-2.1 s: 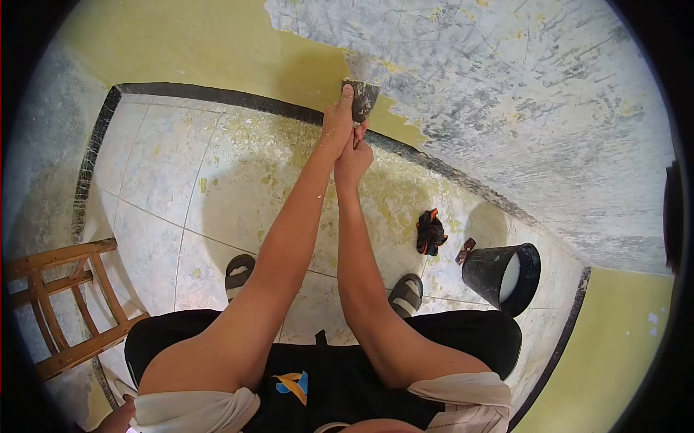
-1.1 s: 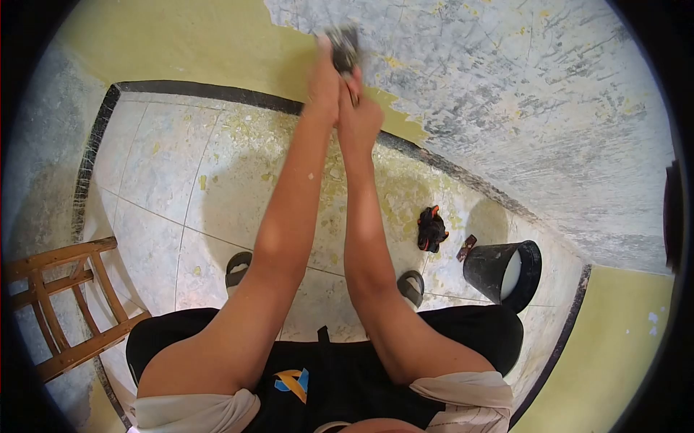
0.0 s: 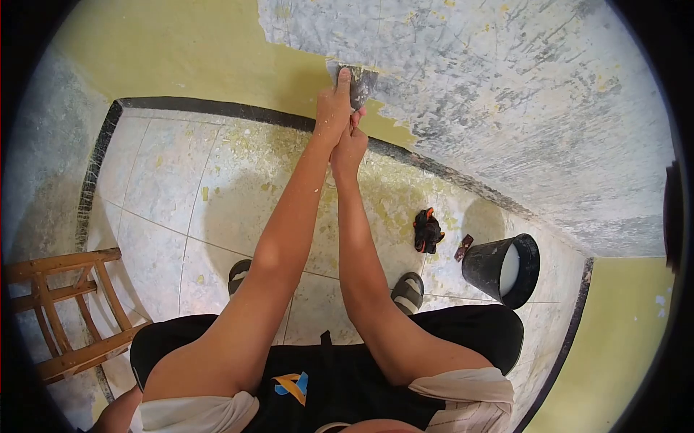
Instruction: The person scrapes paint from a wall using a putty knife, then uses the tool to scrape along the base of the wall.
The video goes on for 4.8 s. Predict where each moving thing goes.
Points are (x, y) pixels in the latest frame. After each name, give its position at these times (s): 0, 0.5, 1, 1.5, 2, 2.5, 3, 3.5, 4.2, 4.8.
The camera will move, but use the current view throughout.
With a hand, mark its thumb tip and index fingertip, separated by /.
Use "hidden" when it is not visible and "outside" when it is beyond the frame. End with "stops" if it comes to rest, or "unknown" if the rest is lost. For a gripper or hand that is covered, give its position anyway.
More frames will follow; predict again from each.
metal putty knife: (358, 89) (353, 56) (362, 86) (353, 91) (352, 89) (354, 67) (353, 86) (357, 92) (360, 95) (359, 81)
left hand: (348, 71)/(360, 100) (336, 32)/(359, 67) (351, 68)/(365, 101) (343, 71)/(350, 107) (341, 70)/(351, 104) (342, 47)/(359, 83) (342, 67)/(357, 98) (345, 73)/(353, 111) (349, 75)/(361, 110) (349, 63)/(360, 95)
right hand: (347, 114)/(336, 118) (340, 86)/(334, 105) (353, 111)/(346, 113) (346, 114)/(340, 113) (345, 112)/(330, 128) (340, 101)/(334, 110) (341, 111)/(328, 114) (347, 115)/(337, 125) (350, 120)/(339, 131) (346, 107)/(333, 120)

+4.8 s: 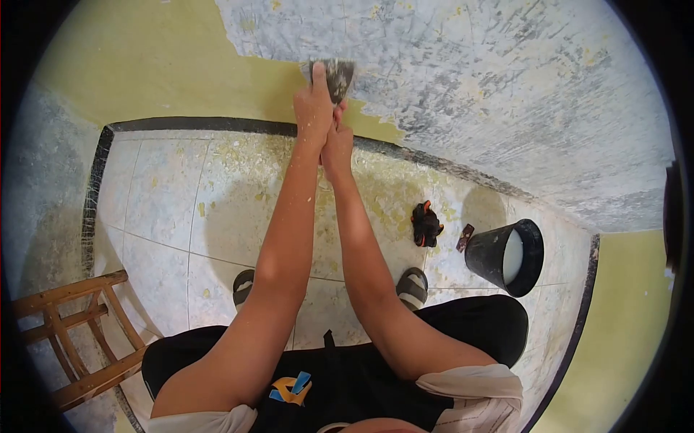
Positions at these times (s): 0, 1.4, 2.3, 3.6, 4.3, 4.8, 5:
metal putty knife: (335, 83) (313, 87) (316, 94) (327, 108) (330, 109) (316, 95) (305, 87)
left hand: (321, 67)/(338, 97) (297, 70)/(317, 98) (302, 77)/(321, 104) (310, 92)/(326, 114) (315, 96)/(330, 112) (298, 81)/(322, 97) (287, 73)/(309, 99)
right hand: (325, 111)/(315, 126) (307, 114)/(313, 113) (309, 120)/(303, 132) (323, 134)/(321, 145) (327, 133)/(329, 149) (312, 120)/(317, 128) (302, 113)/(307, 113)

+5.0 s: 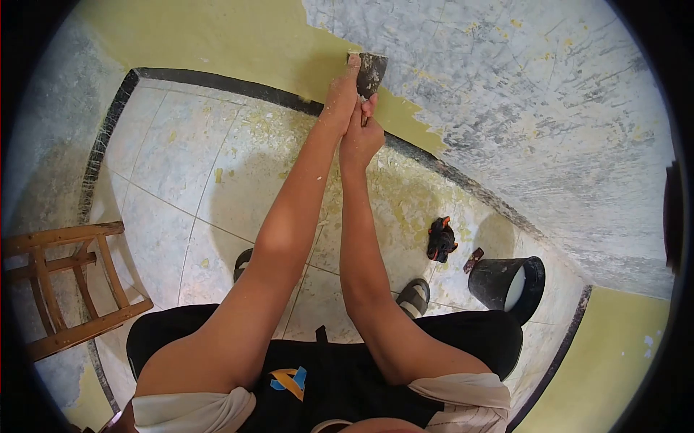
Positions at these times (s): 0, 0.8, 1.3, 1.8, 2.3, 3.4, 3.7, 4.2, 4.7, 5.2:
metal putty knife: (369, 77) (374, 82) (383, 99) (383, 102) (361, 78) (375, 100) (380, 96) (382, 97) (380, 95) (366, 81)
left hand: (354, 57)/(370, 90) (360, 62)/(378, 90) (370, 83)/(390, 106) (369, 87)/(386, 109) (347, 60)/(367, 84) (362, 83)/(381, 107) (366, 80)/(384, 102) (368, 84)/(387, 106) (365, 80)/(385, 105) (349, 66)/(373, 86)
right hand: (359, 102)/(362, 103) (367, 109)/(372, 106) (380, 124)/(389, 136) (377, 128)/(383, 139) (355, 103)/(363, 102) (368, 128)/(370, 140) (375, 120)/(379, 135) (378, 122)/(385, 133) (378, 122)/(386, 137) (366, 106)/(375, 115)

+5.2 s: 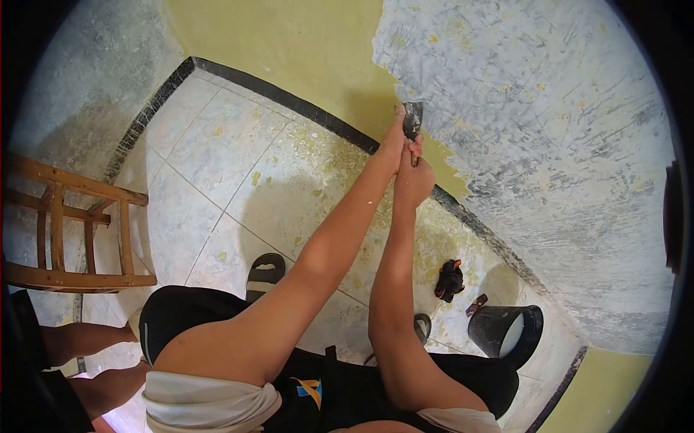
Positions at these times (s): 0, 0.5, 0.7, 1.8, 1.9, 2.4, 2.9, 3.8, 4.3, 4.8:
metal putty knife: (411, 121) (398, 103) (402, 107) (419, 108) (420, 104) (421, 114) (404, 140) (417, 140) stops
left hand: (399, 105)/(416, 127) (384, 87)/(403, 110) (390, 92)/(407, 115) (413, 88)/(414, 121) (413, 85)/(414, 120) (415, 94)/(415, 129) (400, 121)/(404, 139) (412, 122)/(417, 146) stops
right hand: (408, 143)/(414, 153) (394, 125)/(399, 141) (398, 130)/(402, 144) (402, 130)/(393, 137) (402, 127)/(399, 128) (404, 136)/(398, 139) (390, 159)/(379, 172) (402, 160)/(396, 172) (408, 159)/(406, 174) (409, 157)/(410, 174)

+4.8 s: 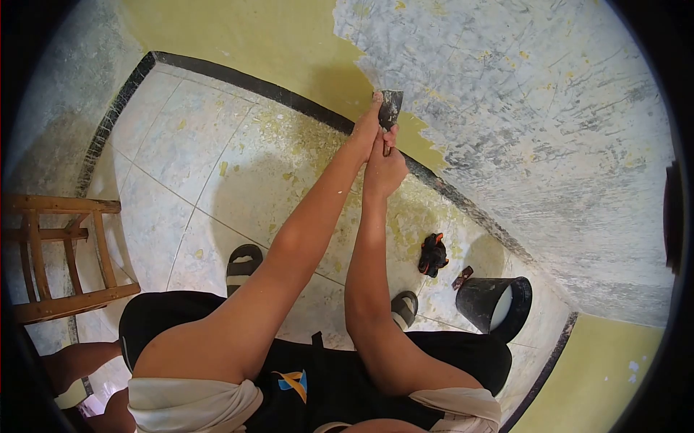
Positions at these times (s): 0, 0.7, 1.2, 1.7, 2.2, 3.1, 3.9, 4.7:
metal putty knife: (388, 110) (354, 70) (368, 97) (373, 110) (373, 104) (363, 106) (375, 101) (338, 70)
left hand: (378, 94)/(391, 117) (338, 56)/(361, 79) (357, 77)/(371, 102) (365, 90)/(368, 113) (363, 86)/(374, 109) (350, 94)/(365, 115) (365, 90)/(381, 106) (327, 62)/(346, 76)
right hand: (380, 132)/(383, 149) (352, 99)/(362, 107) (363, 120)/(362, 126) (358, 132)/(347, 145) (363, 125)/(360, 134) (351, 127)/(345, 142) (369, 126)/(374, 138) (341, 96)/(353, 109)

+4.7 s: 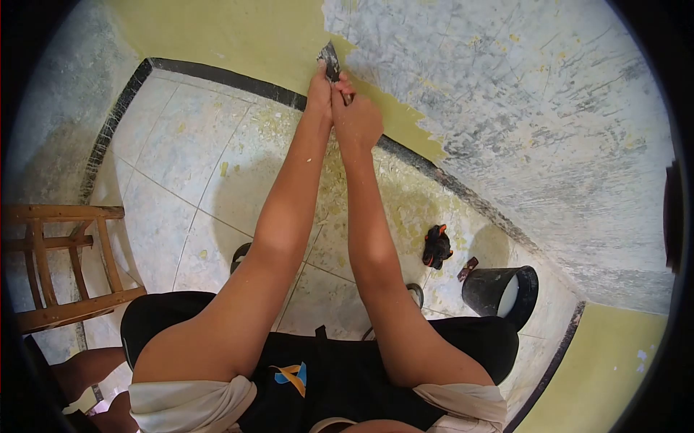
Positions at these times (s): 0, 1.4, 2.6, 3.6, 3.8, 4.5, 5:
metal putty knife: (331, 65) (350, 72) (357, 73) (356, 59) (354, 84) (351, 72) (354, 44)
left hand: (320, 57)/(339, 71) (339, 59)/(353, 83) (355, 57)/(359, 87) (346, 39)/(359, 73) (346, 66)/(355, 93) (343, 56)/(354, 82) (341, 31)/(355, 58)
right hand: (335, 90)/(348, 103) (340, 96)/(337, 100) (348, 95)/(342, 101) (345, 84)/(340, 96) (339, 108)/(330, 122) (338, 98)/(334, 107) (339, 70)/(337, 82)

